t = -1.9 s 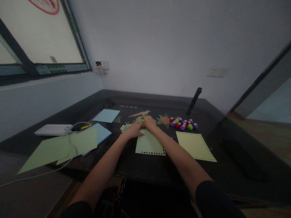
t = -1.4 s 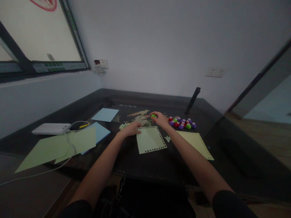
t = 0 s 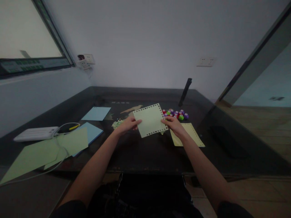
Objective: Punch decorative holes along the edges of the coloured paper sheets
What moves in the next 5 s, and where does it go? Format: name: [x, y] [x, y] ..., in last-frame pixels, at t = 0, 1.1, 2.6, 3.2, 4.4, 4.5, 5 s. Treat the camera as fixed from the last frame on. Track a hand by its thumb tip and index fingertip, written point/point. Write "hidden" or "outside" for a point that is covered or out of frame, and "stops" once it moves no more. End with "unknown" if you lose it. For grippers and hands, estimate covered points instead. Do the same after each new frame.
light green punched paper sheet: [151, 120] [154, 110] [153, 108] [155, 109] stops
left hand: [142, 121]/[140, 125] [154, 121]/[153, 121] [153, 121]/[152, 121] [156, 124]/[155, 122] stops
right hand: [161, 121]/[161, 121] [166, 122]/[165, 121] [163, 126]/[163, 123] stops

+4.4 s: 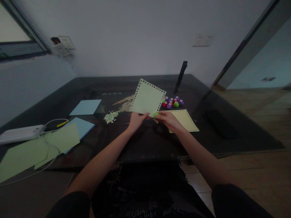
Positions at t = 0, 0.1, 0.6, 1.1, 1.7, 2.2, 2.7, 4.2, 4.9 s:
light green punched paper sheet: [148, 98] [148, 98] [148, 98] [148, 98] [148, 100] [148, 100] [145, 98] [153, 100] [163, 110]
small green craft punch: [156, 115] [155, 115] [156, 115] [157, 114] [158, 114] [158, 115] [156, 113] [162, 109] [192, 90]
left hand: [149, 113]/[148, 113] [150, 114]/[148, 114] [150, 114]/[149, 114] [151, 114]/[149, 115] [151, 114]/[150, 117] [152, 115]/[151, 117] [149, 112]/[149, 113] [145, 110]/[144, 115] [152, 115]/[150, 115]
right hand: [154, 116]/[154, 115] [155, 116]/[155, 115] [155, 116]/[155, 115] [155, 116]/[156, 114] [155, 116]/[157, 114] [155, 116]/[156, 113] [155, 115]/[155, 112] [162, 107]/[161, 107] [191, 89]/[191, 89]

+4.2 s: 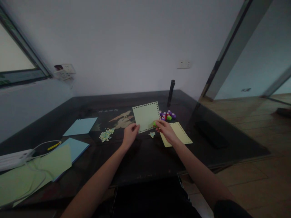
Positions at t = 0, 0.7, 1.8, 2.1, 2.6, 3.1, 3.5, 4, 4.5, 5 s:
light green punched paper sheet: [147, 116] [156, 125] [173, 130] [174, 133] stops
small green craft punch: [155, 124] [180, 105] [176, 113] stops
left hand: [140, 126]/[139, 131] [146, 130]/[145, 130] [166, 137]/[162, 130] [166, 139]/[161, 127] [164, 140]/[165, 135] [169, 148]/[172, 143] [169, 147]/[172, 144] [169, 147]/[171, 144] [167, 145]/[170, 142] [151, 166]/[147, 168]
right hand: [155, 123]/[155, 122] [179, 105]/[179, 104] [178, 117]/[178, 118] [178, 124]/[177, 120] [178, 125]/[178, 122] [178, 124]/[176, 121] [177, 123]/[175, 123] [177, 124]/[175, 122] [179, 120]/[177, 119] [153, 172]/[159, 166]

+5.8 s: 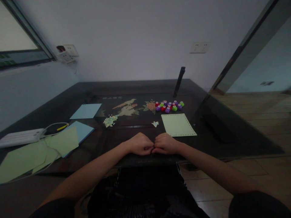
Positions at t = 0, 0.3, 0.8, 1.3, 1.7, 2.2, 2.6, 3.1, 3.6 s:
left hand: [151, 149]/[147, 151] [152, 150]/[147, 152] [154, 156]/[147, 155] [153, 156]/[146, 155] [153, 154]/[146, 154] [152, 154]/[146, 154] [152, 154]/[146, 154] [152, 151]/[146, 152] [153, 151]/[148, 152]
right hand: [152, 152]/[157, 150] [152, 154]/[157, 150] [151, 158]/[158, 154] [149, 159]/[157, 155] [149, 158]/[157, 153] [148, 155]/[156, 152] [149, 155]/[156, 153] [149, 153]/[156, 151] [163, 157]/[165, 157]

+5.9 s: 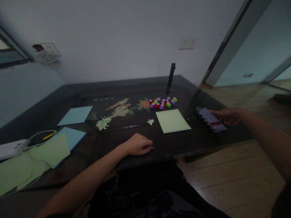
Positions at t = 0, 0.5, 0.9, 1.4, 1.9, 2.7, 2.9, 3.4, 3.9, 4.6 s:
left hand: [151, 148]/[146, 150] [151, 148]/[146, 150] [152, 147]/[146, 150] [151, 147]/[146, 149] [151, 147]/[146, 149] [154, 140]/[151, 142] [169, 133]/[170, 132] [178, 136]/[181, 127] [178, 135]/[181, 127] [159, 116]/[155, 106]
right hand: [210, 109]/[220, 120] [208, 107]/[212, 115] [217, 121]/[222, 117] [207, 126]/[215, 118] [204, 126]/[214, 118] [202, 122]/[200, 125] [182, 105]/[181, 108] [171, 108]/[172, 109] [172, 108]/[173, 108] [178, 116]/[177, 112]

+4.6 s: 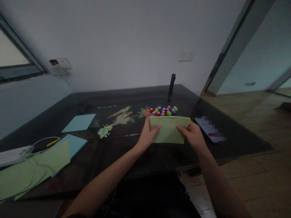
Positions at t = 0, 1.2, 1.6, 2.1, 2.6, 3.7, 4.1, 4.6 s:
light green punched paper sheet: [169, 130] [156, 141] [156, 143] hidden hidden hidden hidden hidden
stack of yellow-green punched sheets: [169, 130] [157, 141] [157, 142] [157, 148] [155, 150] [153, 150] [152, 154] [152, 154]
left hand: [158, 125]/[155, 115] [147, 147]/[145, 139] [143, 149]/[144, 145] [143, 154]/[146, 150] [143, 155]/[147, 151] [144, 156]/[148, 151] [144, 158]/[148, 153] [144, 158]/[149, 153]
right hand: [177, 125]/[177, 121] [163, 146]/[164, 138] [168, 145]/[173, 134] [167, 146]/[167, 145] [168, 146]/[167, 145] stops

